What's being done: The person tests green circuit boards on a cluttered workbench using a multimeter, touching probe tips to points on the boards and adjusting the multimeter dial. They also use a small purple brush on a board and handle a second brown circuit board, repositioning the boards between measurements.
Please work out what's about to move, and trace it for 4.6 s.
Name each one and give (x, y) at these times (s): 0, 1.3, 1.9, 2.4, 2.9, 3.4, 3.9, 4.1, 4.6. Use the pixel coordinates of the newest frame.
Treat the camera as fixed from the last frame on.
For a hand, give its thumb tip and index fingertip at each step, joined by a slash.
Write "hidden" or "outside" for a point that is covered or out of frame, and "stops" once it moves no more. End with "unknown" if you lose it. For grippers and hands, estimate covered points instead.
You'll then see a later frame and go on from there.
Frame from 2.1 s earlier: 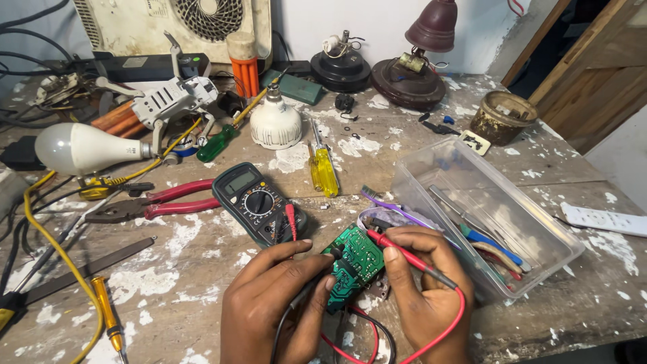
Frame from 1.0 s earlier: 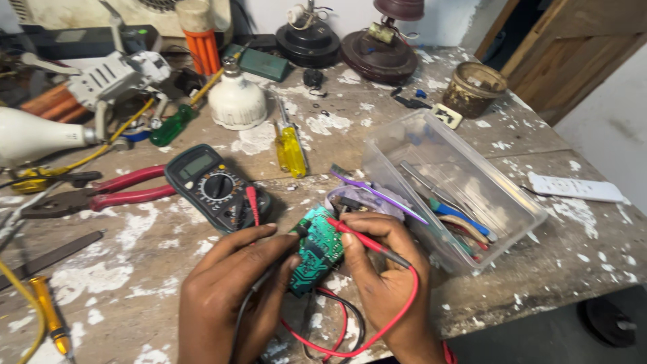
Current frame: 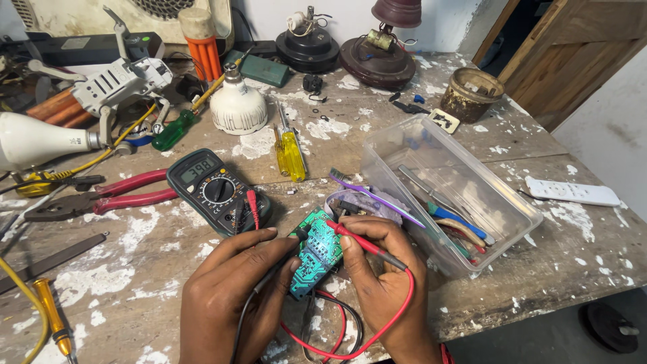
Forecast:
red multimeter probe: (366, 245) (377, 244) (374, 243) (386, 248) (379, 244) (377, 244) (377, 244) (377, 244) (381, 250)
right hand: (347, 241)/(350, 231) (357, 239)/(359, 228) (354, 238)/(358, 229) (365, 238)/(367, 231) (359, 237)/(361, 227) (356, 238)/(360, 229) (356, 237)/(360, 228) (357, 238)/(360, 229) (358, 241)/(360, 234)

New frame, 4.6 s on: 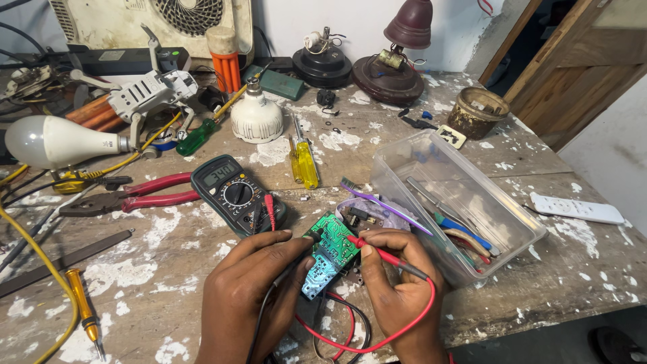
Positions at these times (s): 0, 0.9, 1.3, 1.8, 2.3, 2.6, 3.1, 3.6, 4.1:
green circuit board: (329, 254) hidden hidden (328, 254) (328, 254) (328, 255) (329, 254) (325, 250) (312, 251)
red multimeter probe: (389, 258) (386, 258) (397, 263) (392, 261) (393, 262) (392, 262) (391, 261) (389, 247) (357, 260)
black multimeter probe: (292, 263) hidden hidden (291, 262) (293, 262) (294, 261) (293, 262) (279, 263) (246, 306)
right hand: (367, 249)/(370, 242) (367, 250)/(370, 243) (375, 251)/(379, 247) (371, 251)/(372, 247) (371, 251)/(372, 248) (371, 251)/(373, 247) (371, 251)/(373, 247) (372, 240)/(375, 232) (346, 258)/(354, 246)

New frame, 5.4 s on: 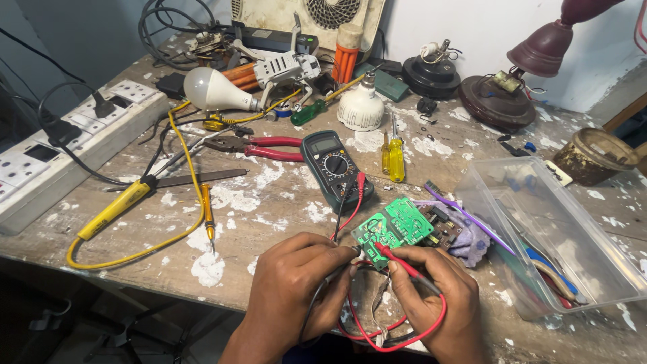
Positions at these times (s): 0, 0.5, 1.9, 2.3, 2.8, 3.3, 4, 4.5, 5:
red multimeter probe: (403, 266) (402, 264) (402, 264) (401, 264) (403, 262) (401, 262) (400, 264) (410, 259) (291, 211)
black multimeter probe: (338, 269) (337, 267) (335, 266) (336, 265) (331, 261) (332, 262) (333, 262) (329, 257) (266, 204)
left hand: (348, 271)/(353, 252) (347, 271)/(352, 249) (345, 271)/(352, 251) (344, 272)/(351, 251) (346, 263)/(347, 245) (346, 265)/(348, 246) (347, 266)/(349, 246) (341, 259)/(342, 239) (258, 231)/(270, 201)
right hand: (394, 267)/(399, 253) (392, 266)/(397, 252) (391, 267)/(396, 252) (390, 267)/(395, 252) (389, 265)/(396, 249) (386, 266)/(392, 249) (387, 267)/(392, 250) (392, 259)/(399, 241) (306, 236)/(289, 211)

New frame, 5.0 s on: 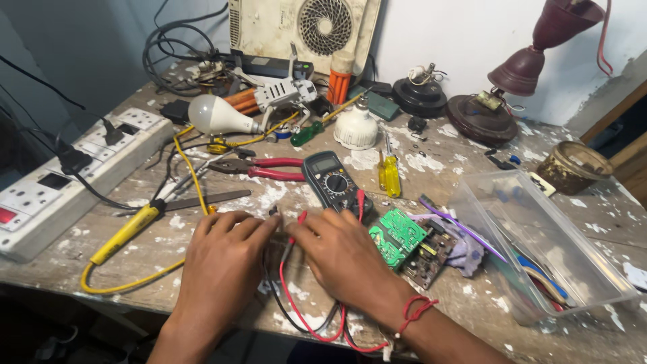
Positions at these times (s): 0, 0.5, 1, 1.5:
left hand: (263, 251)/(274, 221) (288, 204)/(279, 197) (323, 188)/(310, 202) (327, 193)/(314, 204)
right hand: (310, 254)/(292, 230) (358, 197)/(349, 185) (337, 192)/(367, 192) (337, 195)/(364, 194)

